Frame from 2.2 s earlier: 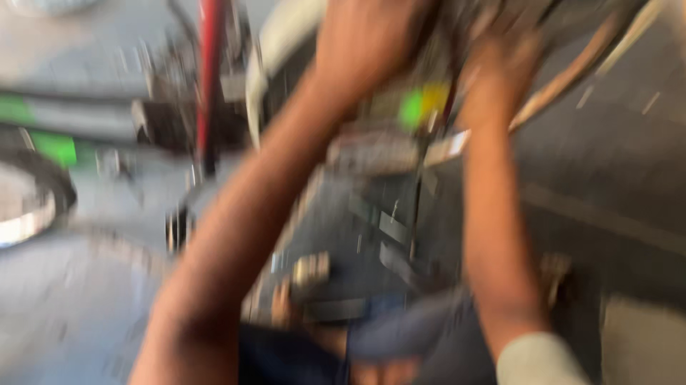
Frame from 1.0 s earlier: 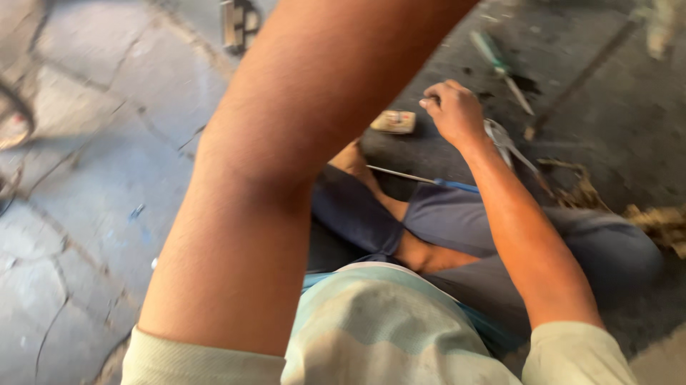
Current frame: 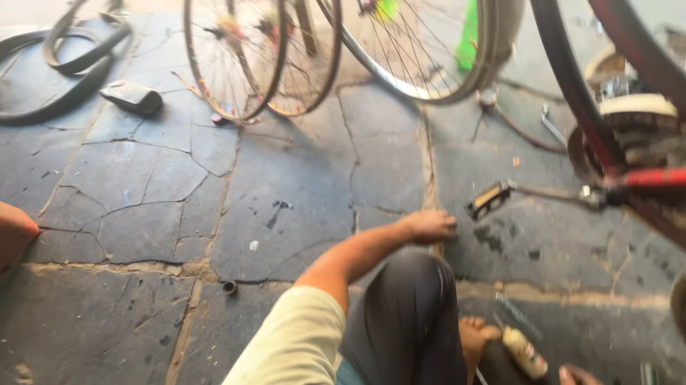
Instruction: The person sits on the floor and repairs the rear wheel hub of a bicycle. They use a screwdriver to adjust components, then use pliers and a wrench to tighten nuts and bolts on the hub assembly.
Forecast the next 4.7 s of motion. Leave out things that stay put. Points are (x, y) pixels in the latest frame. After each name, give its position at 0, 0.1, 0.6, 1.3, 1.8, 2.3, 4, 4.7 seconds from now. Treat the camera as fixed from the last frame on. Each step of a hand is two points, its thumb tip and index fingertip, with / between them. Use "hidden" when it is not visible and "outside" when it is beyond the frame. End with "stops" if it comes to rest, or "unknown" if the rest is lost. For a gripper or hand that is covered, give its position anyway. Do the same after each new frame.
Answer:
left hand: (449, 238)/(460, 236) (453, 240)/(462, 234) (463, 220)/(461, 217) outside outside unknown
right hand: (562, 350)/(568, 349) (560, 329)/(565, 328) (588, 342)/(595, 334) outside outside unknown

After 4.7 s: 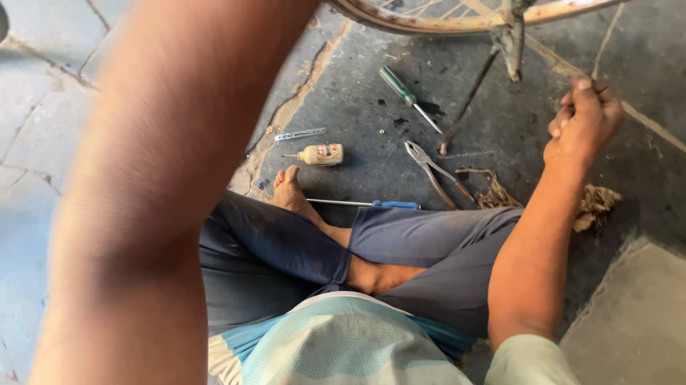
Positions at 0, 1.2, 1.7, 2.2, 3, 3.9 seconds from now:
left hand: (518, 49)/(534, 9) outside outside outside (353, 2)/outside (400, 84)/(406, 59)
right hand: (583, 81)/(580, 84) (487, 85)/(486, 87) (484, 106)/(482, 104) (478, 107)/(475, 107) (476, 102)/(475, 100) (413, 96)/(410, 76)

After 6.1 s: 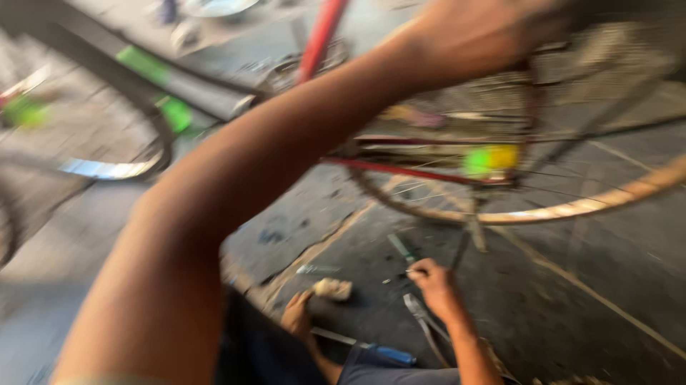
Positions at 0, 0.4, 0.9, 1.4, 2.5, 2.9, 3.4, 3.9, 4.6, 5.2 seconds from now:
small silver bolt: hidden hidden (535, 53) (540, 53) (546, 39) hidden hidden hidden hidden hidden
small metal clamp bracket: (555, 28) (555, 28) (555, 28) (555, 28) (552, 26) (547, 30) hidden hidden (543, 31) (539, 33)
right hand: (412, 273)/(415, 268) (440, 234)/(442, 233) (533, 59)/(539, 58) (534, 62)/(544, 61) (543, 48)/(584, 31) (536, 52)/(574, 33) (554, 56)/(564, 38) (527, 44)/(546, 41) (526, 50)/(534, 54) (519, 42)/(549, 39)

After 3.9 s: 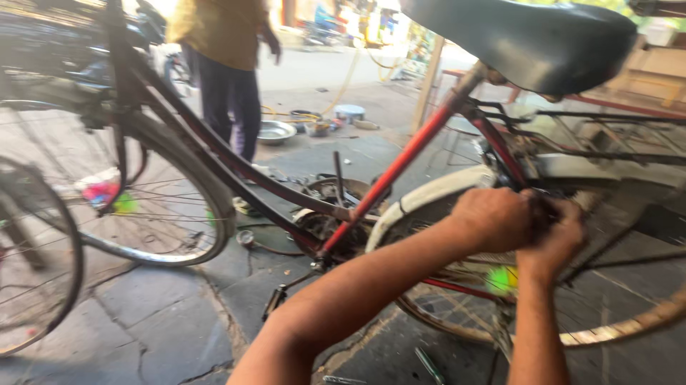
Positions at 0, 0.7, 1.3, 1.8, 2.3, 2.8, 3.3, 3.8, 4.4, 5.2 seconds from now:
left hand: (534, 221)/(519, 214) (517, 230)/(524, 196) (509, 204)/(522, 179) (521, 203)/(531, 188) (530, 198)/(526, 196) (533, 199)/(549, 195) (529, 196)/(553, 196) (532, 205)/(545, 200) (524, 203)/(527, 201) (519, 208)/(524, 203)
right hand: (531, 202)/(544, 202) (531, 207)/(538, 211) (526, 202)/(547, 204) (529, 206)/(540, 208) (528, 209)/(539, 202) (540, 231)/(539, 229) (442, 342)/(440, 339) outside/(400, 384) outside (517, 260)/(507, 259)

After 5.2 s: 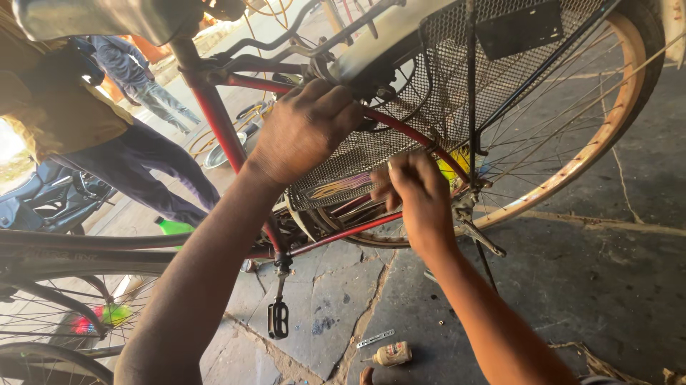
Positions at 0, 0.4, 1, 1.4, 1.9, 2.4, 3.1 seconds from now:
left hand: (353, 119)/(351, 112) (353, 116)/(357, 107) (360, 113)/(371, 99) (366, 112)/(370, 99) (371, 107)/(369, 95) (373, 104)/(371, 91) (374, 100)/(371, 90)
right hand: (398, 167)/(391, 171) (374, 108)/(372, 113) (376, 95)/(383, 107) (385, 92)/(394, 106) (384, 89)/(391, 103) stops

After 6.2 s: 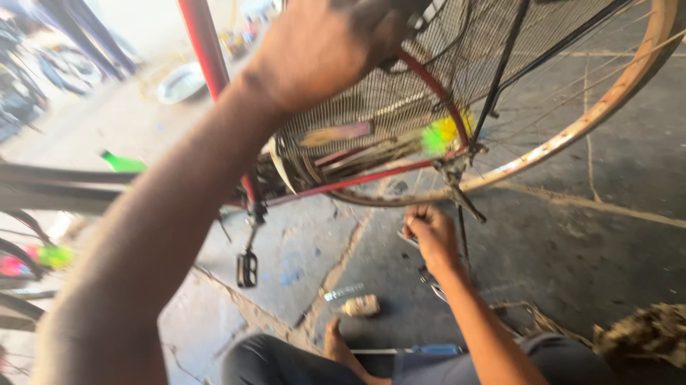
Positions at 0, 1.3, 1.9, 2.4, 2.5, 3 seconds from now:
left hand: (383, 21)/(373, 18) (385, 32)/(380, 21) (393, 24)/(394, 2) (406, 24)/(406, 3) (411, 19)/outside (415, 5)/outside
right hand: (407, 212)/(405, 213) (391, 20)/(394, 43) (403, 9)/(404, 40) (429, 7)/(416, 41) (427, 6)/(416, 41) (422, 5)/(416, 37)

